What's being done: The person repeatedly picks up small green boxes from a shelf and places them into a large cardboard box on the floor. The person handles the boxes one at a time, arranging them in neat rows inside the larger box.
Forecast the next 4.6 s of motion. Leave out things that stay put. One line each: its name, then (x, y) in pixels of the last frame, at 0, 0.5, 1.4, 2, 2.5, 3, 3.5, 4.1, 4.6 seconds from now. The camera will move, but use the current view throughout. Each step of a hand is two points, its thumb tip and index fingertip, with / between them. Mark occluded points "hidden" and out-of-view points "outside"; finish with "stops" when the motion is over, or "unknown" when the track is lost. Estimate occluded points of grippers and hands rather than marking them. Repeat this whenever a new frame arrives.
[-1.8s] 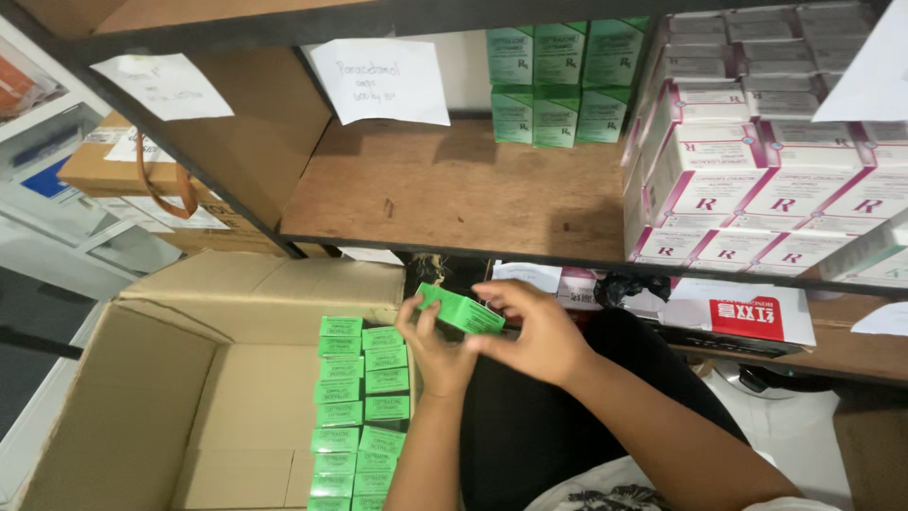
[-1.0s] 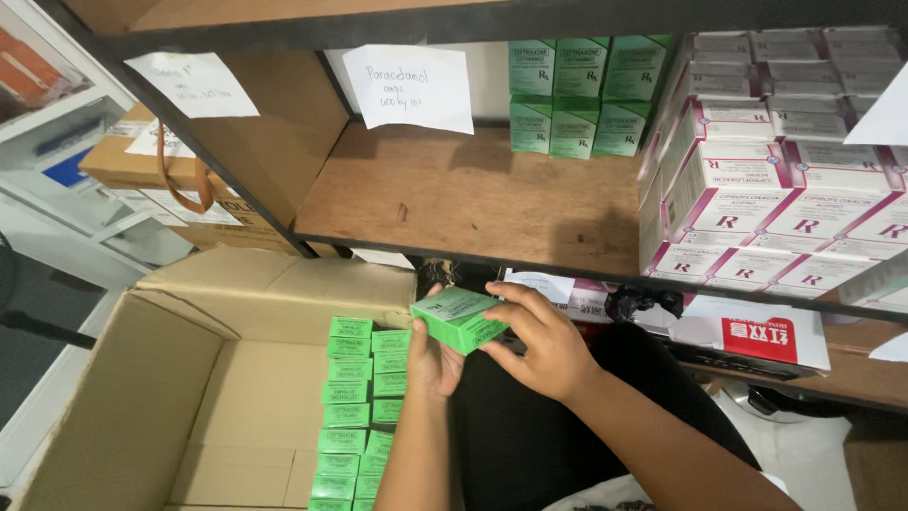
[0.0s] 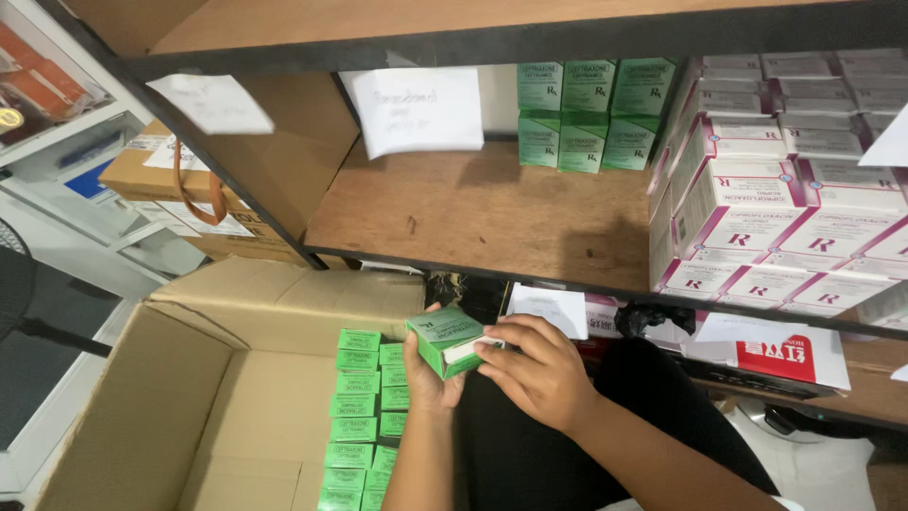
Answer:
small green medicine box: (450, 341) (446, 341) (437, 341) (346, 441) (331, 493) (350, 507) outside stops
left hand: (409, 331)/(439, 305) (407, 331)/(437, 306) (408, 329)/(436, 299) (388, 445)/(328, 408) (385, 491)/(313, 486) (399, 494)/(372, 482) (280, 427)/(303, 402) (336, 363)/(340, 342) (349, 353)/(339, 326)
right hand: (483, 374)/(480, 345) (485, 364)/(476, 349) (476, 357)/(480, 350) (404, 435)/(394, 422) (417, 457)/(401, 446) (421, 468)/(405, 450) (428, 453)/(411, 438) (428, 455)/(408, 437) (437, 473)/(406, 450)

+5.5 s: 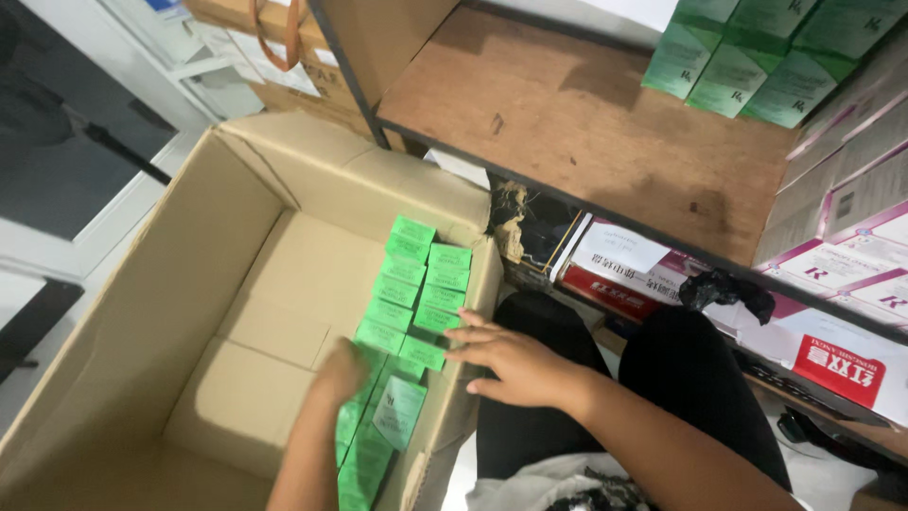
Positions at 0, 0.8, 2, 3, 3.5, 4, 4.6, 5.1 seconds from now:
small green medicine box: (728, 80) (728, 80) (728, 80) (728, 80) (728, 80) (747, 53) (509, 275) (509, 282)
left hand: (366, 354)/(349, 349) (429, 364)/(399, 340) (399, 401)/(369, 387) (436, 362)/(405, 342) (558, 309)/(555, 291) (548, 303)/(547, 291) (478, 273)/(506, 239) (484, 283)/(501, 239)
right hand: (475, 390)/(448, 357) (480, 399)/(449, 367) (478, 400)/(447, 368) (492, 379)/(471, 360) (674, 163)/(714, 108) (748, 86)/(753, 53) (540, 302)/(552, 273) (541, 319)/(557, 295)

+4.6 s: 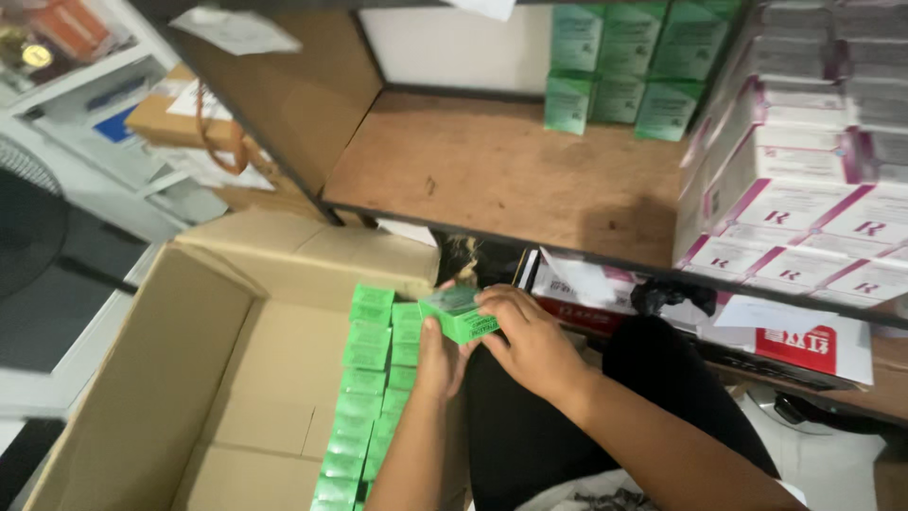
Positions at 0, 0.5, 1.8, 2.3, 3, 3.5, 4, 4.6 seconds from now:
small green medicine box: (460, 314) (460, 321) (445, 326) (447, 324) (452, 326) (453, 313) (380, 396) (352, 426)
left hand: (425, 319)/(451, 281) (431, 326)/(445, 283) (404, 323)/(432, 284) (414, 331)/(437, 283) (424, 332)/(441, 280) (410, 308)/(444, 280) (374, 422)/(369, 370) (347, 430)/(334, 411)
right hand: (482, 333)/(485, 305) (486, 348)/(493, 324) (477, 360)/(476, 341) (482, 347)/(471, 332) (481, 349)/(484, 340) (468, 362)/(466, 312) (402, 406)/(380, 372) (416, 416)/(403, 399)

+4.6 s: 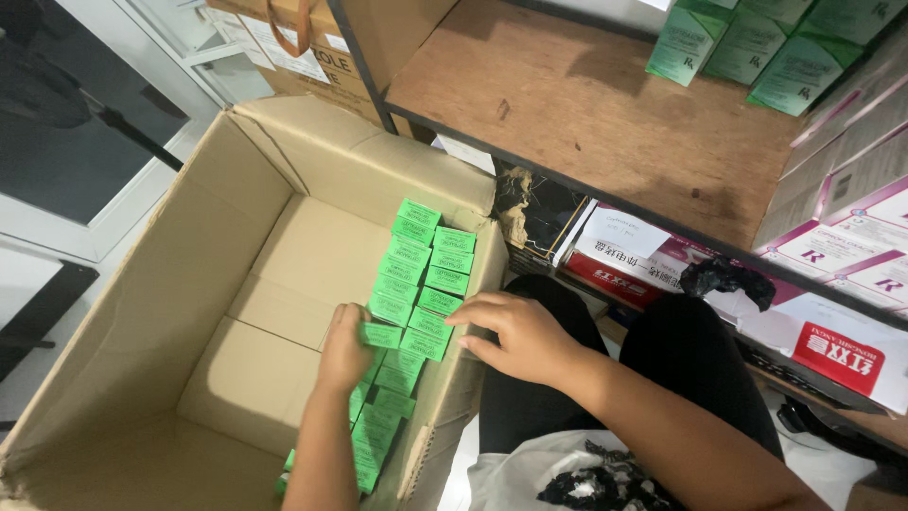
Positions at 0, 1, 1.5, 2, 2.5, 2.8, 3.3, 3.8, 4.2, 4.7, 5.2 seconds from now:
small green medicine box: outside outside outside outside hidden hidden hidden hidden hidden hidden (694, 177)
small green medicine box: (681, 47) (681, 47) (681, 47) (681, 47) (681, 47) (681, 47) (681, 47) (681, 47) (681, 47) (671, 35) (632, 115)
left hand: (374, 340)/(365, 318) (361, 310)/(356, 307) (455, 281)/(430, 248) (577, 203)/(584, 202) (566, 208)/(566, 200) (548, 206)/(545, 195) (553, 219)/(552, 205) (556, 221)/(554, 204) (560, 220)/(560, 204) (567, 216)/(568, 201) (566, 213)/(566, 198)
right hand: (463, 343)/(451, 323) (471, 355)/(457, 336) (510, 328)/(501, 305) (664, 108)/(675, 79) outside outside outside outside outside (686, 50)/outside (643, 146)/(662, 66)

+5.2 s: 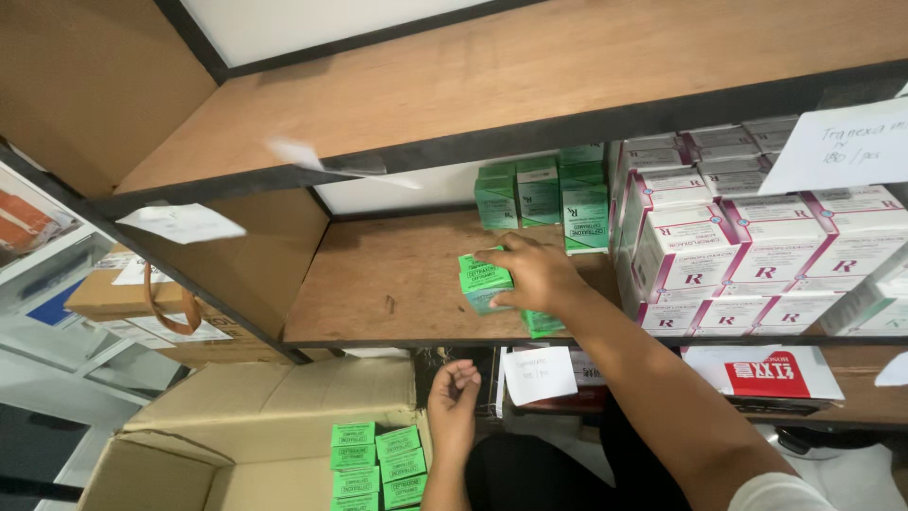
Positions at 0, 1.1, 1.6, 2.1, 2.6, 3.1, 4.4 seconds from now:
small green medicine box: (541, 319) (466, 377) (468, 449) (469, 444) (466, 448) (469, 446) (435, 450)
left hand: (476, 377)/(470, 365) (495, 391)/(422, 368) (480, 465)/(440, 418) (480, 462)/(443, 417) (482, 470)/(440, 416) (487, 458)/(440, 417) (469, 455)/(409, 424)
right hand: (496, 311)/(477, 256) (460, 404)/(465, 351) (488, 459)/(470, 416) (493, 455)/(471, 422) (501, 438)/(479, 420) (493, 450)/(481, 427) (472, 460)/(455, 447)

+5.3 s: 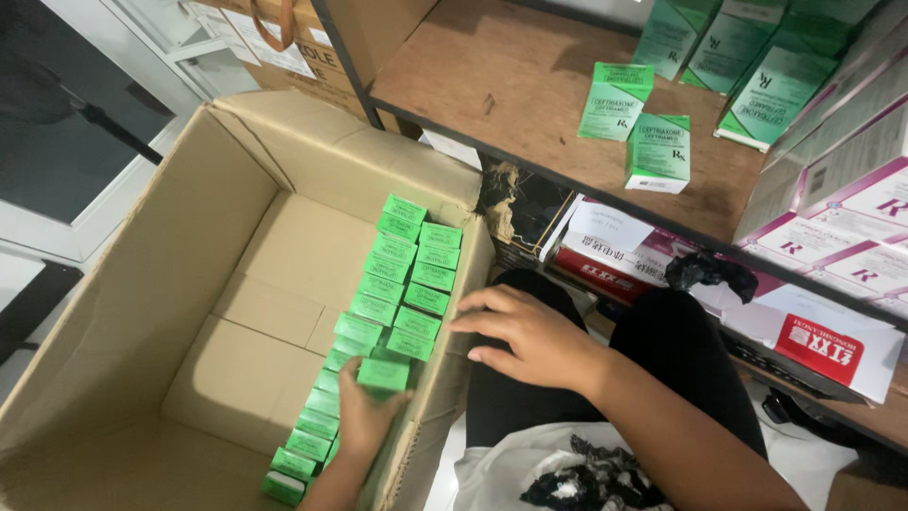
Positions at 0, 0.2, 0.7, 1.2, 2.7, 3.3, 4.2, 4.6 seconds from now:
small green medicine box: (383, 376) (402, 366) (398, 377) (393, 391) stops
small green medicine box: (658, 153) (658, 153) (677, 141) (605, 196) (512, 331) (507, 328) (332, 362) (362, 346)
left hand: (409, 392)/(359, 356) (404, 373)/(381, 344) (407, 367)/(396, 329) (473, 319)/(452, 296) (505, 361)/(498, 296) (512, 357)/(498, 291) (356, 382)/(316, 353) (375, 360)/(350, 335)
right hand: (475, 360)/(452, 331) (482, 360)/(458, 330) (643, 171)/(713, 118) (591, 258)/(675, 202) (552, 322)/(539, 293) (526, 332)/(524, 297) (492, 355)/(477, 307) (492, 365)/(473, 325)

